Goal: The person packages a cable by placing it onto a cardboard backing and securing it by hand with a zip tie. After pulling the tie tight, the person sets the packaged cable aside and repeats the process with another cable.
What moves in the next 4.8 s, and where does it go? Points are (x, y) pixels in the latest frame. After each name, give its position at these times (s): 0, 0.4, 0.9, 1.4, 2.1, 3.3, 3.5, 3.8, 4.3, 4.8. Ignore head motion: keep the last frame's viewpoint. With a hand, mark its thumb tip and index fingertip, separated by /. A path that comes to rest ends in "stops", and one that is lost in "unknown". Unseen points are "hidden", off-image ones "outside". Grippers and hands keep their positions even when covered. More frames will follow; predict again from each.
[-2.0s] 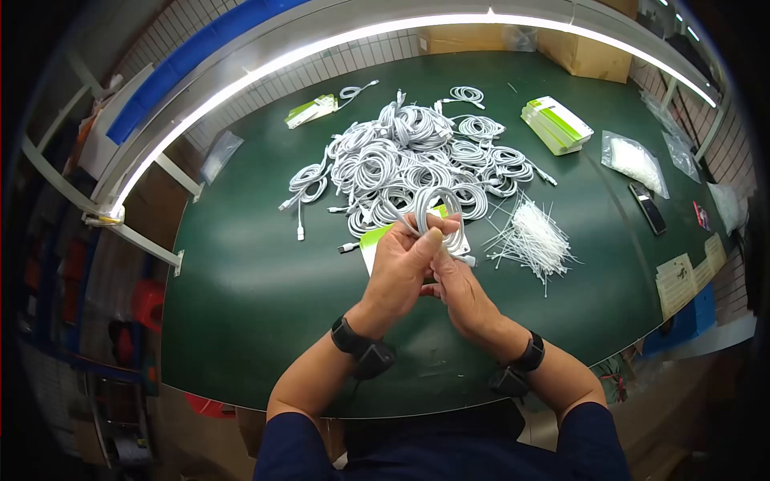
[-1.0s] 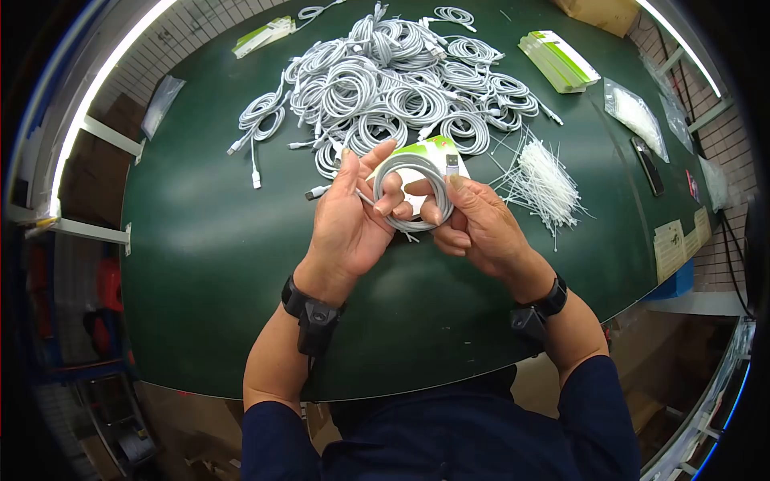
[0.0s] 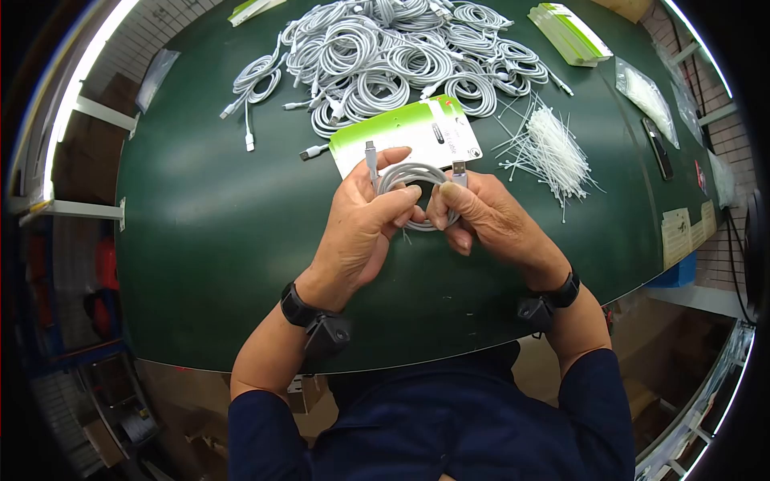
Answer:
coiled white USB cable: (415, 196) (399, 232) (396, 231) (393, 227) (443, 148) (417, 197) (424, 205) (434, 204) (434, 181) (474, 123)
left hand: (415, 195)/(404, 154) (403, 228)/(404, 222) (388, 229)/(393, 210) (388, 213)/(384, 180) (470, 218)/(489, 144) (417, 246)/(437, 241) (426, 257)/(446, 250) (427, 258)/(448, 252) (424, 236)/(432, 232) (405, 192)/(398, 125)
right hand: (443, 182)/(439, 223) (411, 235)/(423, 253) (406, 248)/(414, 255) (403, 234)/(410, 254) (462, 154)/(450, 169) (440, 240)/(428, 211) (458, 261)/(445, 223) (466, 248)/(461, 223) (459, 222)/(454, 204) (485, 159)/(483, 134)

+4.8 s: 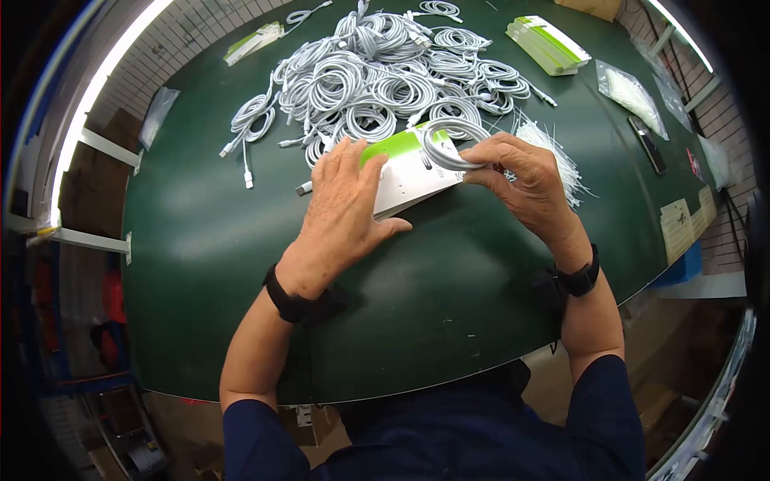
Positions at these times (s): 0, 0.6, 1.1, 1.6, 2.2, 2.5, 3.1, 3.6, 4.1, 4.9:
coiled white USB cable: (455, 144) (469, 128) (415, 218) (404, 195) (387, 252) (385, 248) (377, 243) (382, 234) (383, 244) (369, 235)
green and white cardboard backing card: (401, 168) (398, 153) (418, 262) (396, 249) (386, 268) (390, 250) (376, 249) (382, 243) (385, 250) (379, 242)
left hand: (397, 219)/(385, 154) (380, 183)/(378, 153) (394, 279)/(402, 267) (381, 279)/(385, 267) (382, 292)/(393, 263) (392, 284)/(403, 249) (368, 248)/(375, 233) (370, 236)/(378, 218) (370, 239)/(383, 231) (356, 239)/(359, 224)
right hand: (470, 179)/(464, 155) (483, 163)/(480, 136) (439, 251)/(421, 237) (419, 225)/(407, 211) (414, 276)/(392, 272) (410, 282)/(389, 270) (392, 290)/(378, 271) (402, 284)/(393, 261) (403, 278)/(390, 265) (425, 251)/(418, 221)

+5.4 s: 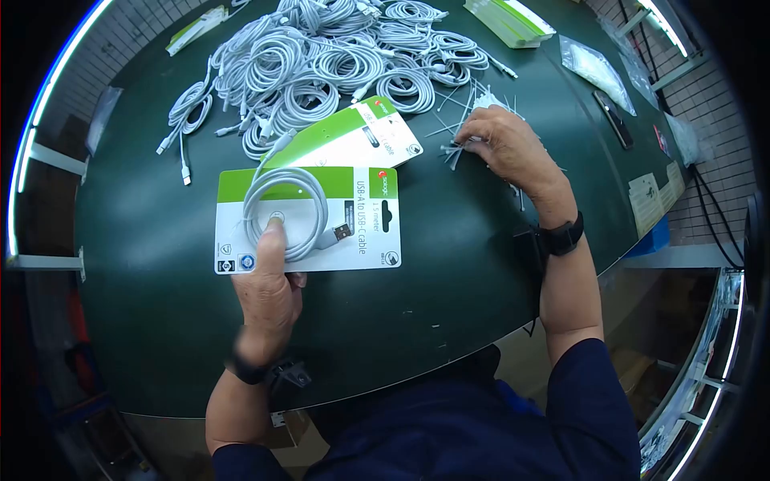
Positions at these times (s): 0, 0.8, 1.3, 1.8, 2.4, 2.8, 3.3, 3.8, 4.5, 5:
coiled white USB cable: (286, 214) (295, 218) (301, 210) (309, 208) (314, 218) (336, 263) (374, 299) (387, 300) (406, 298) (428, 303)
green and white cardboard backing card: (308, 220) (322, 221) (328, 213) (334, 212) (333, 220) (338, 245) (361, 284) (374, 285) (383, 288) (390, 296)
white zip tie: hidden hidden hidden hidden (470, 121) (470, 143) (480, 189) (444, 148) (431, 139) (430, 139)
left hand: (274, 219)/(273, 204) (283, 222)/(285, 203) (290, 214)/(288, 191) (299, 211)/(295, 193) (303, 225)/(303, 210) (325, 271)/(319, 241) (352, 303)/(358, 278) (376, 309)/(370, 281) (373, 306)/(374, 281) (375, 304)/(380, 285)
right hand: (469, 147)/(461, 139) (468, 146)/(465, 137) (467, 145)/(466, 136) (472, 158)/(468, 155) (483, 102)/(482, 105) (480, 103)/(474, 108) (452, 128)/(435, 128) (449, 149)/(425, 129) (431, 154)/(426, 152) (433, 145)/(433, 153)

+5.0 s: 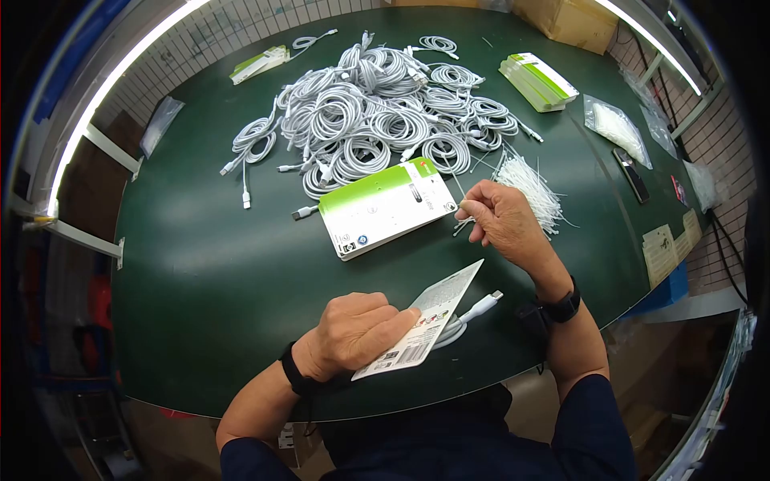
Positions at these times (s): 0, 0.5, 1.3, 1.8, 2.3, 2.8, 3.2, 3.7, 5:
coiled white USB cable: (451, 329) (454, 332) (507, 375) (506, 374) (506, 370) (508, 361) (444, 315) (384, 205) (400, 203)
green and white cardboard backing card: (421, 321) (420, 324) (449, 370) (449, 370) (448, 368) (447, 361) (412, 311) (391, 204) (397, 200)
white zip tie: (463, 198) (463, 191) (468, 305) (458, 309) (453, 310) (447, 301) (449, 265) hidden (416, 270)
left hand: (408, 328)/(415, 310) (407, 329)/(414, 311) (415, 366)/(434, 346) (417, 364)/(434, 346) (421, 363)/(435, 343) (427, 352)/(434, 335) (409, 318)/(411, 289) (374, 208)/(371, 197) (390, 216)/(386, 200)
right hand: (466, 203)/(465, 210) (467, 197)/(468, 201) (437, 323)/(434, 314) (432, 327)/(427, 318) (427, 333)/(428, 323) (428, 330)/(430, 321) (460, 215)/(460, 189) (423, 272)/(408, 260) (416, 255)/(412, 249)

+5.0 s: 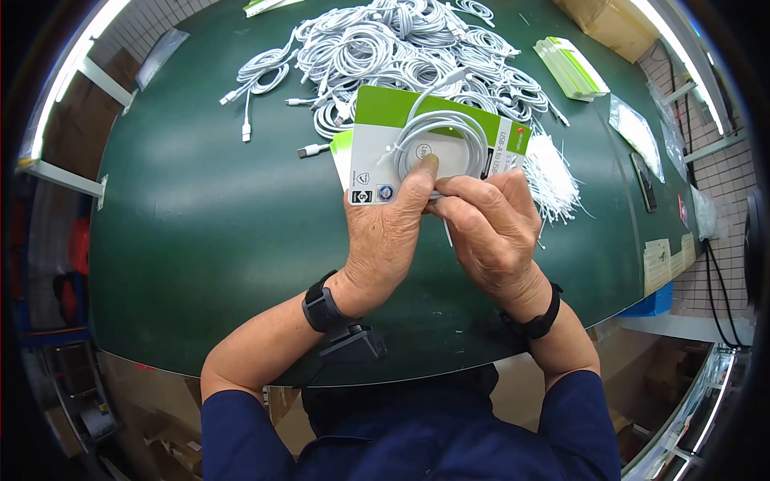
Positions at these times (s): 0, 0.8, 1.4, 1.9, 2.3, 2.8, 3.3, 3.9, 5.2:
coiled white USB cable: (442, 150) (453, 142) (450, 142) (451, 147) (460, 156) (459, 157) (460, 157) (460, 157) (467, 168)
green and white cardboard backing card: (438, 147) (441, 141) (438, 139) (441, 145) (451, 157) (450, 152) (450, 148) (451, 148) (463, 162)
white zip tie: (446, 228) (445, 236) (450, 251) (457, 244) (479, 157) (458, 202) (461, 219) stops
left hand: (430, 163)/(423, 145) (435, 152)/(430, 129) (436, 150)/(431, 133) (435, 159)/(416, 125) (441, 171)/(434, 140) (443, 170)/(438, 151) (444, 166)/(442, 149) (442, 168)/(439, 149) (451, 198)/(456, 170)
right hand: (446, 213)/(447, 205) (449, 230)/(452, 215) (442, 250)/(456, 240) (450, 223)/(463, 217) (466, 186)/(477, 173) (471, 206)/(462, 186) (471, 224)/(469, 213) (468, 215)/(467, 206) (470, 208)/(469, 198)

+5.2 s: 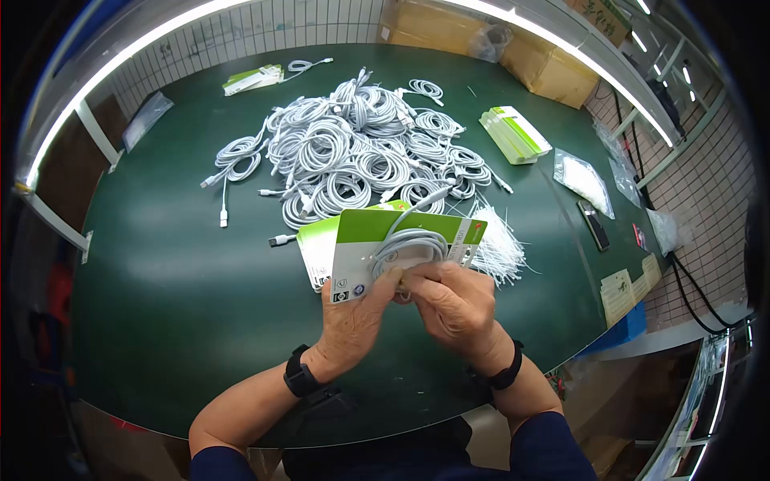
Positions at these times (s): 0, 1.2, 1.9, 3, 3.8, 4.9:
coiled white USB cable: (408, 255) (430, 284) (443, 357) (388, 254) (382, 303) (381, 293)
green and white cardboard backing card: (404, 250) (430, 276) (419, 336) (395, 253) (383, 289) (381, 280)
white zip tie: (403, 297) (410, 313) (419, 294) (386, 281) hidden hidden
left hand: (396, 281)/(400, 257) (416, 289)/(416, 260) (418, 340)/(421, 327) (352, 269)/(332, 233) (357, 299)/(382, 266) (354, 294)/(366, 283)
right hand: (413, 288)/(409, 281) (468, 294)/(445, 291) (420, 271)/(418, 280) (436, 248)/(438, 240) (395, 291)/(402, 278) (397, 288)/(407, 282)

